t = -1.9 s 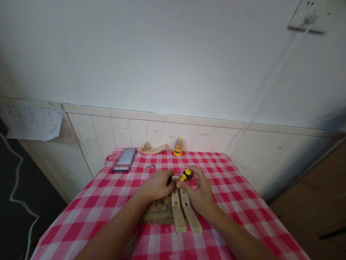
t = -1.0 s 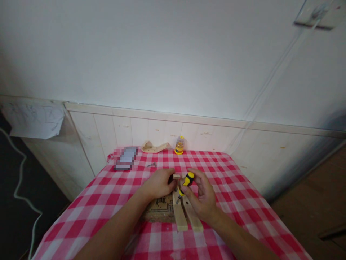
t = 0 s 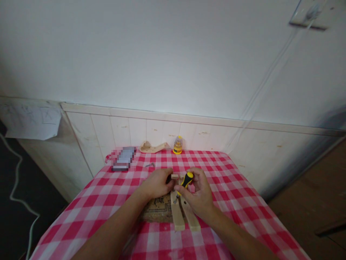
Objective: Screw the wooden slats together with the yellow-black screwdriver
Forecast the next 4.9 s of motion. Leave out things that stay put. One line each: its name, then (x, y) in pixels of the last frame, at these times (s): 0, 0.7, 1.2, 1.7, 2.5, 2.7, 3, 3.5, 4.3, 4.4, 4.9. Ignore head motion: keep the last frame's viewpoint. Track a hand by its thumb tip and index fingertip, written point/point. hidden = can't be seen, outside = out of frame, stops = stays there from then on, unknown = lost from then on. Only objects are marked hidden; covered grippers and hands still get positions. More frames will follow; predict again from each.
yellow-black screwdriver: (185, 183) (185, 175) (181, 178) (182, 176) (184, 182) stops
right hand: (177, 184)/(186, 172) (181, 176)/(187, 163) (183, 179)/(182, 165) (183, 177)/(184, 165) (183, 181)/(186, 169) (183, 183)/(185, 169) (184, 183)/(183, 167) (184, 182)/(183, 167) (184, 184)/(183, 168) stops

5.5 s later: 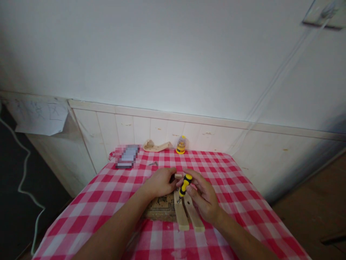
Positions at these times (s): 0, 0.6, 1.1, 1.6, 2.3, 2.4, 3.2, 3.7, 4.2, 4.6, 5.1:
yellow-black screwdriver: (185, 185) (186, 185) (187, 182) (189, 174) (186, 174) (186, 174) (189, 177) (189, 183) stops
right hand: (188, 187)/(184, 170) (185, 184)/(186, 171) (183, 183)/(189, 171) (187, 175)/(191, 164) (185, 176)/(186, 164) (184, 176)/(186, 165) (186, 177)/(191, 165) (187, 180)/(189, 167) (189, 186)/(189, 171) (186, 184)/(188, 172) (185, 182)/(191, 173)

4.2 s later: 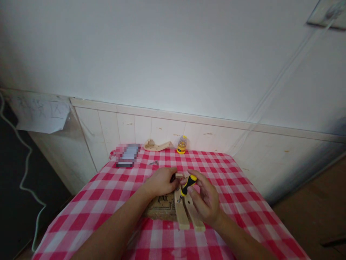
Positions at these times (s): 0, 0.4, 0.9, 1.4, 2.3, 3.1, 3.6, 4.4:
yellow-black screwdriver: (188, 186) (188, 184) (189, 184) (191, 175) (188, 177) (191, 179) (188, 182) (188, 182)
right hand: (190, 187)/(190, 171) (186, 184)/(189, 172) (185, 182)/(192, 173) (189, 174)/(194, 164) (184, 177)/(188, 167) (187, 177)/(193, 167) (184, 182)/(189, 167) (188, 181)/(192, 171)

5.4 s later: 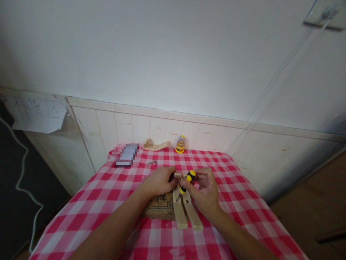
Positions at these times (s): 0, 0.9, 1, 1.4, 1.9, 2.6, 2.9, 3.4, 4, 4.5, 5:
yellow-black screwdriver: (188, 181) (188, 173) (188, 172) (187, 173) (185, 174) (186, 174) (189, 175) (188, 181) (184, 184) (184, 183) (188, 172)
right hand: (183, 179)/(194, 174) (186, 172)/(193, 164) (187, 172)/(193, 164) (186, 173)/(191, 164) (186, 175)/(186, 162) (182, 175)/(189, 164) (186, 175)/(193, 164) (186, 180)/(191, 168) (184, 185)/(186, 171) (181, 185)/(187, 175) (186, 174)/(195, 164)

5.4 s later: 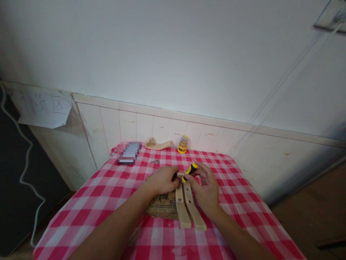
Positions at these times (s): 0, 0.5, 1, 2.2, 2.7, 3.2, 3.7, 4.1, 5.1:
yellow-black screwdriver: (189, 172) (189, 173) (186, 174) (191, 181) (189, 182) (190, 180) (190, 183) stops
right hand: (187, 173)/(195, 162) (188, 174)/(192, 162) (187, 176)/(189, 163) (189, 181)/(194, 170) (190, 183)/(190, 168) (192, 180)/(192, 165) (192, 186)/(191, 169) (194, 185)/(192, 169) (191, 186)/(190, 169)

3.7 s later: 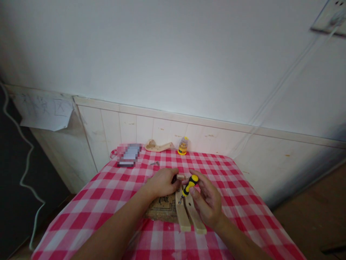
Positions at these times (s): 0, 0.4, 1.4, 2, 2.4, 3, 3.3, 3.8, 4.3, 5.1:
yellow-black screwdriver: (190, 185) (190, 186) (188, 187) (187, 187) (191, 179) (189, 174) (188, 174) (187, 176) (188, 177) (185, 178)
right hand: (192, 188)/(191, 171) (193, 188)/(191, 171) (190, 188)/(189, 171) (183, 187)/(187, 174) (188, 179)/(194, 168) (187, 175)/(191, 162) (188, 175)/(189, 160) (185, 177)/(187, 165) (189, 177)/(188, 165) (188, 179)/(187, 166)

